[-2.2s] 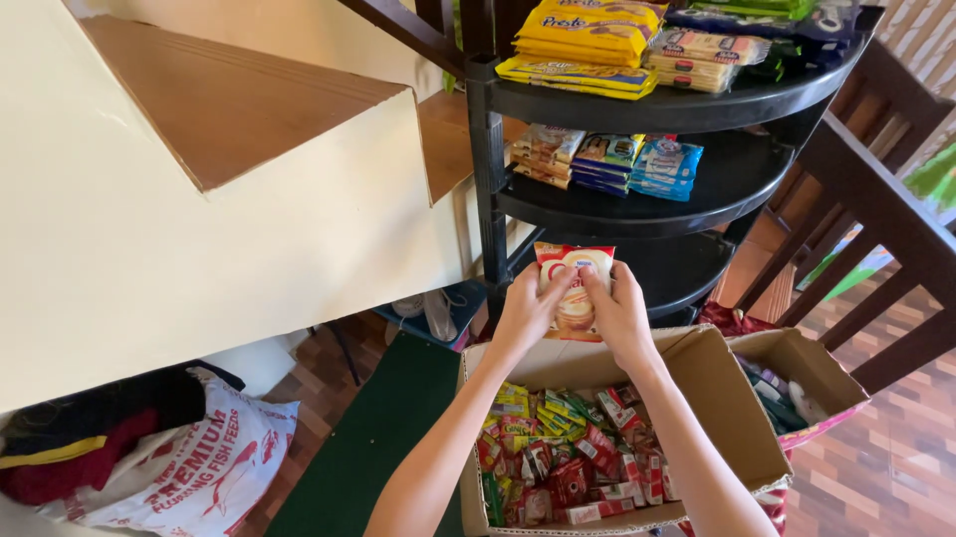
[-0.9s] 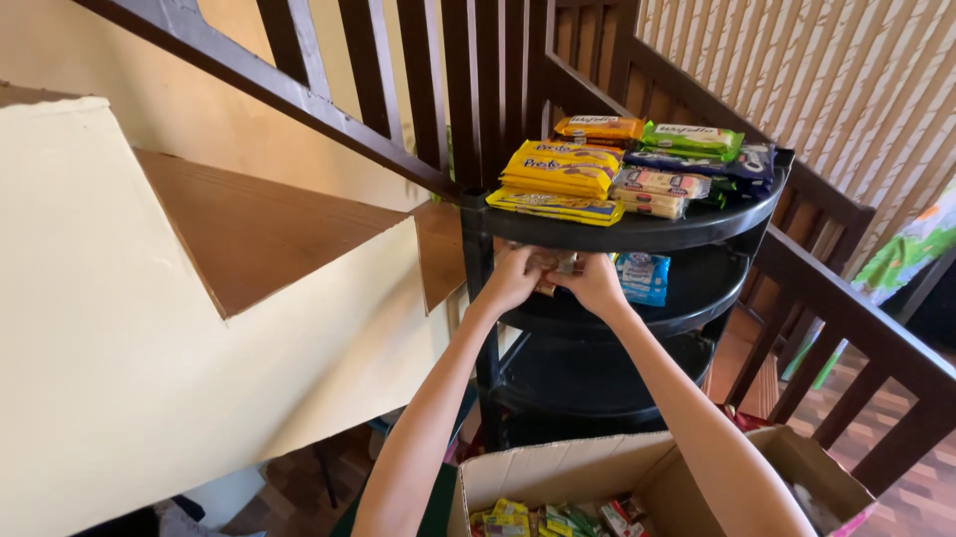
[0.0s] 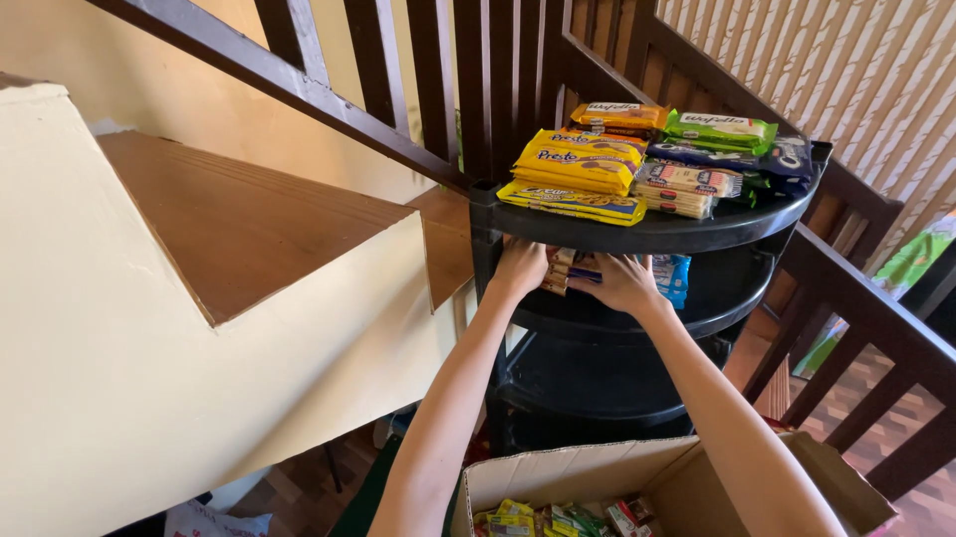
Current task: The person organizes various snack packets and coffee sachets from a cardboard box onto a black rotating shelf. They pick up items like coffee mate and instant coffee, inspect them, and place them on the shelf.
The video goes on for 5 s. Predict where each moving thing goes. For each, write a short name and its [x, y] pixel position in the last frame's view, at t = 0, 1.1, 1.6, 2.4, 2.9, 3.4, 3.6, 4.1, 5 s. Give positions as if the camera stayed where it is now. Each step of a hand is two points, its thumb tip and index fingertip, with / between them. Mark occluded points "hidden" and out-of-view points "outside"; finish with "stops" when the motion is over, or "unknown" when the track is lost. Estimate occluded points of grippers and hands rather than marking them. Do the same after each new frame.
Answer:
red Nescafe Classic sachets: outside outside outside outside outside [576, 531] [574, 506] outside outside
left hand: [538, 248]/[541, 221] [554, 257]/[549, 236] [556, 263]/[553, 237] [597, 437]/[588, 430] [569, 530]/[567, 531] [552, 530]/[538, 511] [579, 500]/[568, 476] [630, 507]/[624, 500] [623, 512]/[627, 529]
right hand: [569, 283]/[591, 233] [565, 292]/[580, 247] [570, 292]/[583, 249] [596, 454]/[598, 441] outside outside [581, 513]/[577, 497] [654, 536]/[643, 509] outside/[672, 520]

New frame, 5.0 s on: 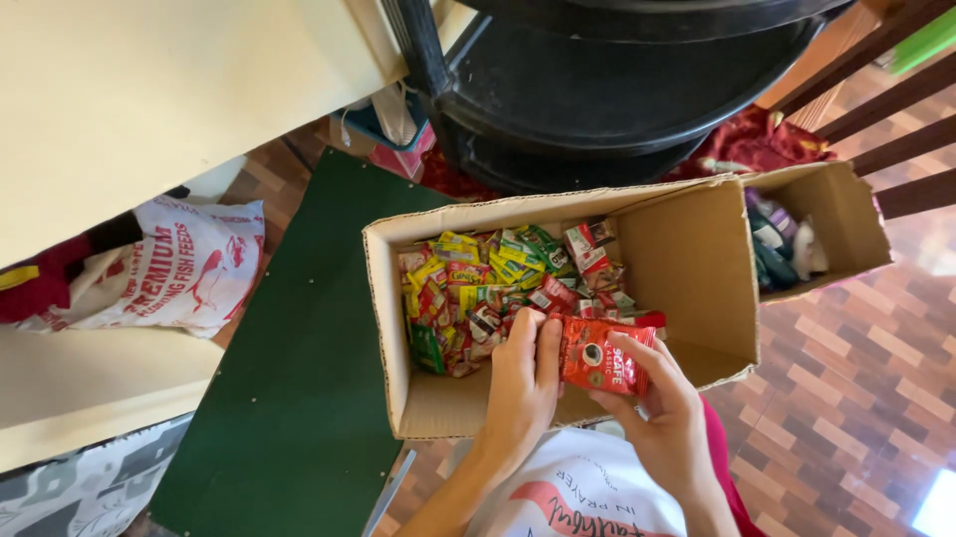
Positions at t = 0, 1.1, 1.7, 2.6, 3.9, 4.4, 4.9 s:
red Nescafe Classic sachets: [603, 355] [592, 352] [621, 365] [617, 349] [577, 340] [591, 323] [599, 335]
left hand: [556, 322]/[557, 338] [557, 331]/[563, 336] [595, 340]/[594, 346] [590, 327]/[591, 335] [548, 323]/[549, 330] [563, 301]/[557, 303] [594, 286]/[584, 293]
right hand: [596, 394]/[614, 336] [619, 354]/[604, 331] [646, 372]/[635, 343] [641, 347]/[624, 325] [606, 342]/[593, 316] [615, 336]/[602, 309] [613, 322]/[621, 296]

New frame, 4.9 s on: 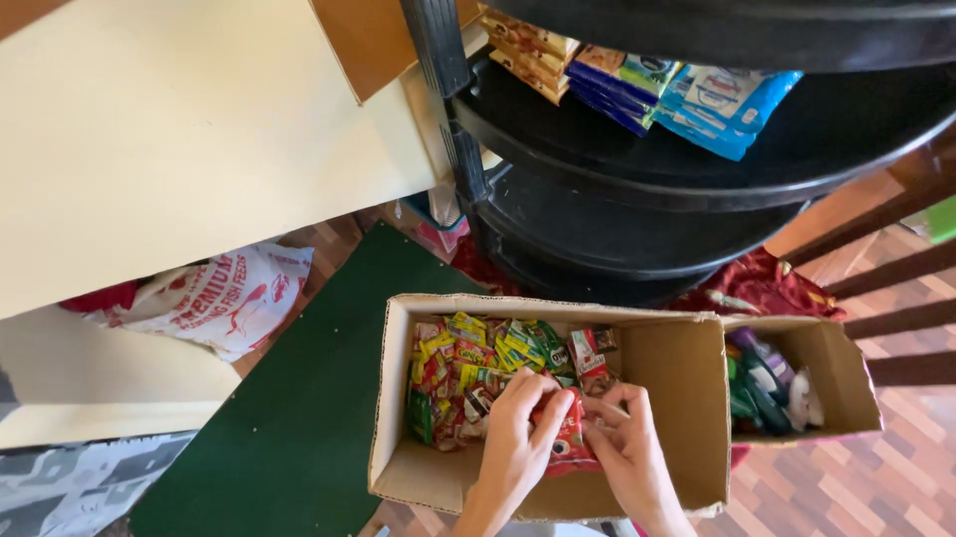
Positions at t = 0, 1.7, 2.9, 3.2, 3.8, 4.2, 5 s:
red Nescafe Classic sachets: [569, 439] [534, 473] [541, 468] [557, 480] [563, 498] [545, 485] [524, 463]
left hand: [566, 394]/[558, 398] [501, 498]/[493, 479] outside [529, 515]/[517, 476] [539, 513]/[544, 489] [538, 444]/[545, 422] [494, 437]/[529, 427]
right hand: [590, 426]/[600, 402] [541, 465]/[550, 438] [549, 459]/[552, 439] [593, 473]/[587, 453] [612, 456]/[596, 449] [545, 434]/[539, 423] [551, 475]/[546, 460]

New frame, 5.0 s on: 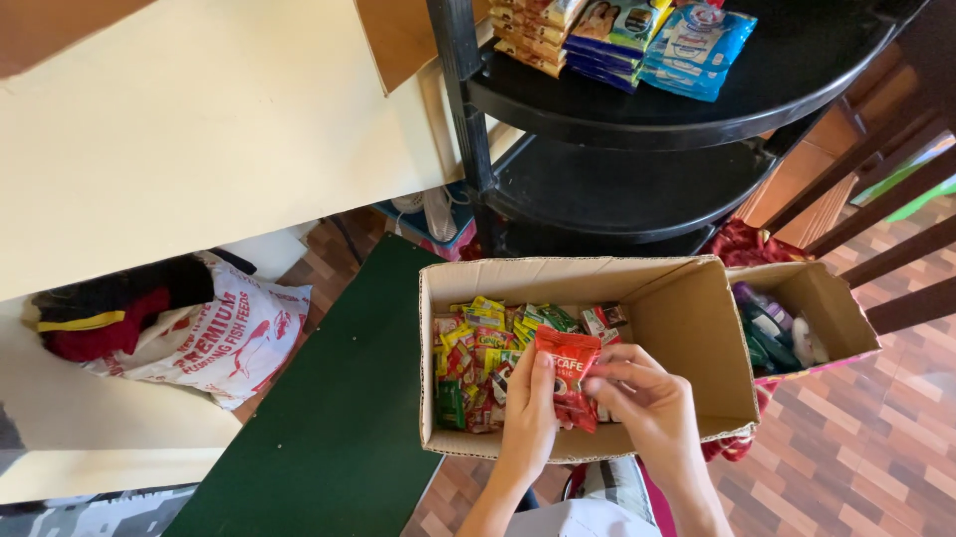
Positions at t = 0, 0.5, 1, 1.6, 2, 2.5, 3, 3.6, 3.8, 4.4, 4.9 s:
red Nescafe Classic sachets: [569, 377] [560, 383] [562, 397] [585, 392] [578, 395] [568, 395] [561, 414] [571, 399] [574, 372] [575, 365] [565, 368]
left hand: [541, 353]/[568, 348] [578, 369]/[567, 349] [562, 362]/[560, 345] [553, 387]/[548, 373] [543, 378]/[548, 387] [537, 369]/[538, 345] [557, 476]/[562, 360] [568, 443]/[550, 348] [568, 407]/[546, 349] [548, 366]/[549, 365] [537, 362]/[537, 352]
right hand: [594, 385]/[588, 373] [581, 410]/[584, 379] [588, 400]/[589, 385] [596, 383]/[594, 369] [589, 390]/[587, 372] [569, 399]/[597, 349] [566, 475]/[564, 369] [577, 447]/[584, 360] [577, 422]/[612, 347] [582, 396]/[595, 357] [586, 385]/[597, 365]

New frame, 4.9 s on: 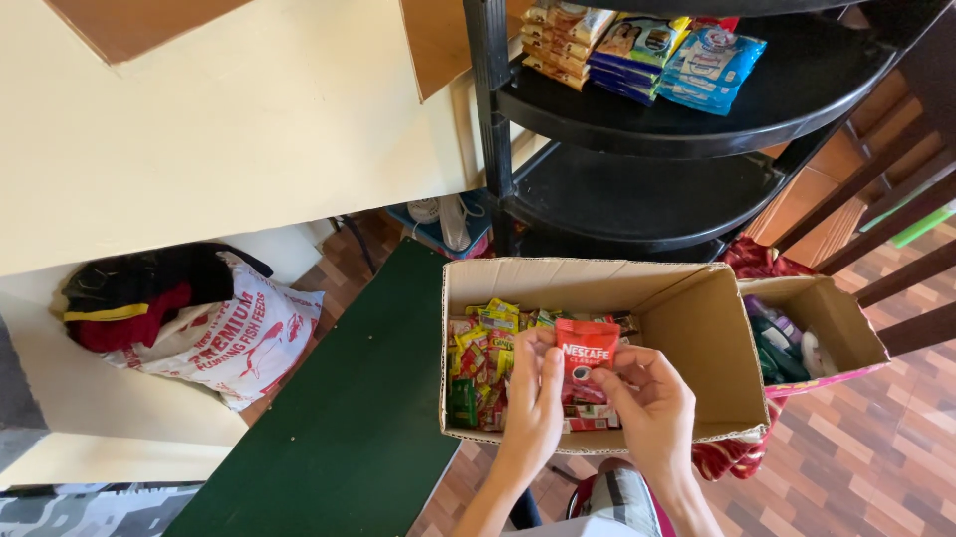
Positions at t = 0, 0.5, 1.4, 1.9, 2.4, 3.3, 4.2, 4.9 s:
red Nescafe Classic sachets: [584, 359] [579, 346] [596, 191] [567, 110] [556, 74] [551, 61] [545, 72] hidden
left hand: [558, 351]/[558, 343] [553, 324]/[563, 319] [570, 180]/[571, 178] [549, 105]/[547, 97] [542, 78]/[531, 58] [533, 77]/[528, 47] [536, 106]/[526, 79] [545, 333]/[544, 331]
right hand: [603, 378]/[615, 358] [605, 340]/[600, 325] [622, 174]/[599, 179] [574, 120]/[584, 109] [562, 91]/[572, 81] [556, 83]/[560, 78] [567, 109]/[578, 93] [562, 336]/[562, 332]

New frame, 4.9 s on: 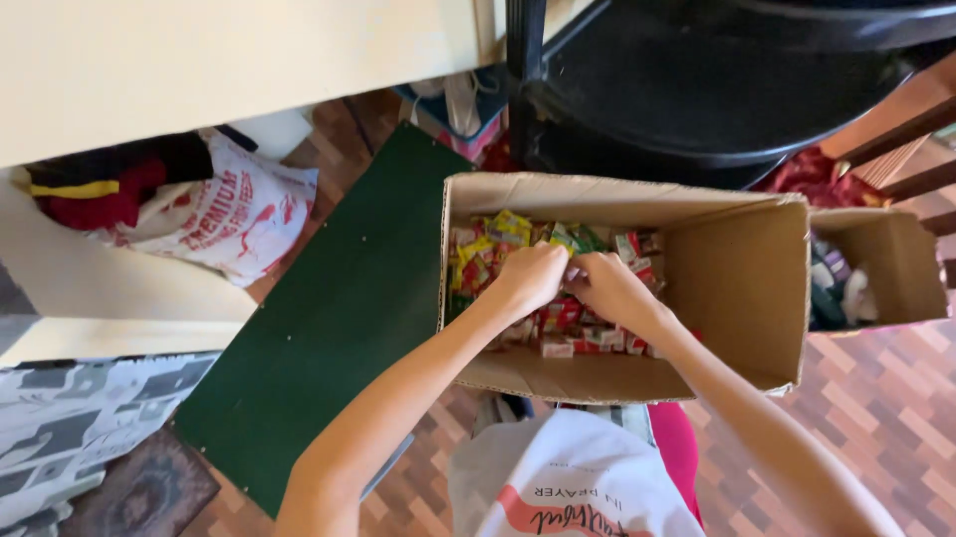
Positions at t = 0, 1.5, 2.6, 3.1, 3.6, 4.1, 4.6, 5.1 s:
red and brown Great Taste coffee sachets: [562, 313] [612, 350] [591, 353] [577, 354] [577, 381] [579, 405] [578, 371] [572, 378]
left hand: [551, 272]/[549, 269] [603, 306]/[595, 315] [558, 349]/[576, 373] [542, 349]/[570, 364] [588, 348]/[579, 345] [610, 363]/[599, 361] [559, 324]/[559, 334] [553, 328]/[557, 344]
right hand: [569, 280]/[570, 275] [647, 314]/[620, 311] [653, 313]/[636, 307] [592, 365]/[598, 304] [592, 385]/[570, 341] [599, 390]/[579, 351] [594, 395]/[601, 360] [606, 392]/[602, 374]

